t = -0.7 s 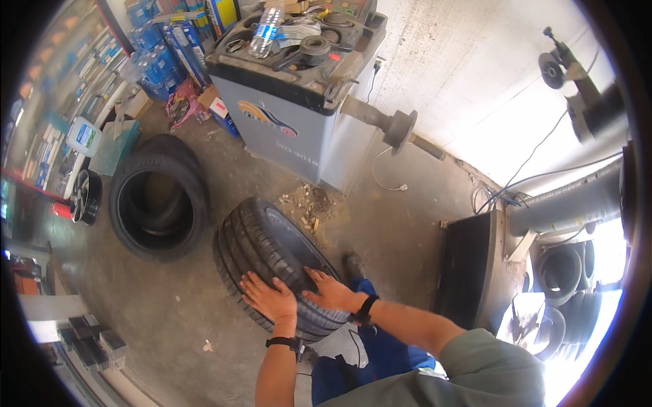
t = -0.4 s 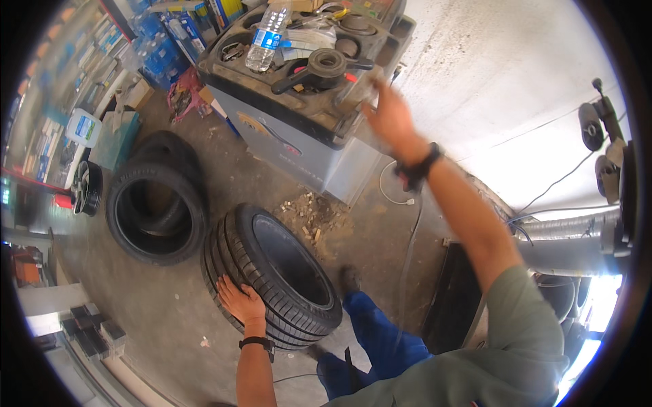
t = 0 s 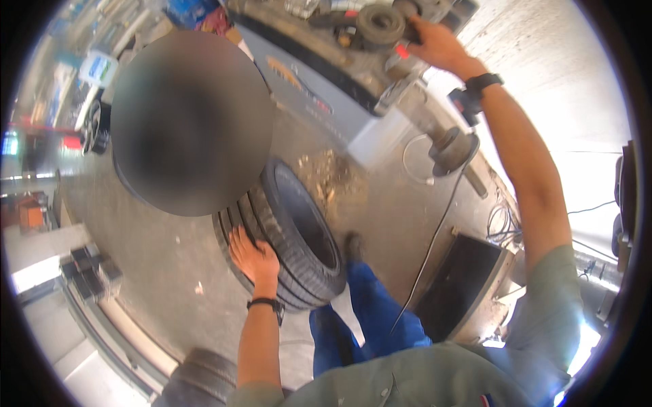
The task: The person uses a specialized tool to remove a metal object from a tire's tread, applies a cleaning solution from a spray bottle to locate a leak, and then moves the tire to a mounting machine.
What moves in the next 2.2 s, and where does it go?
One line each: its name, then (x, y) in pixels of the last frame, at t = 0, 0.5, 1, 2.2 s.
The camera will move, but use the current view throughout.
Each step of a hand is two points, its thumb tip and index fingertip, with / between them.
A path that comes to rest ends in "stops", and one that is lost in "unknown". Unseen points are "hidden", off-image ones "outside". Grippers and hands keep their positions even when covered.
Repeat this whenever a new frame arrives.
quick-release wing nut with red lever: (380, 27) (334, 206) (296, 230) (420, 185)
left hand: (257, 242)/(239, 227) (244, 253)/(228, 241) (253, 253)/(234, 241) (278, 251)/(260, 237)
right hand: (409, 46)/(408, 22) (346, 223)/(346, 217) (305, 239)/(306, 236) (432, 201)/(432, 194)

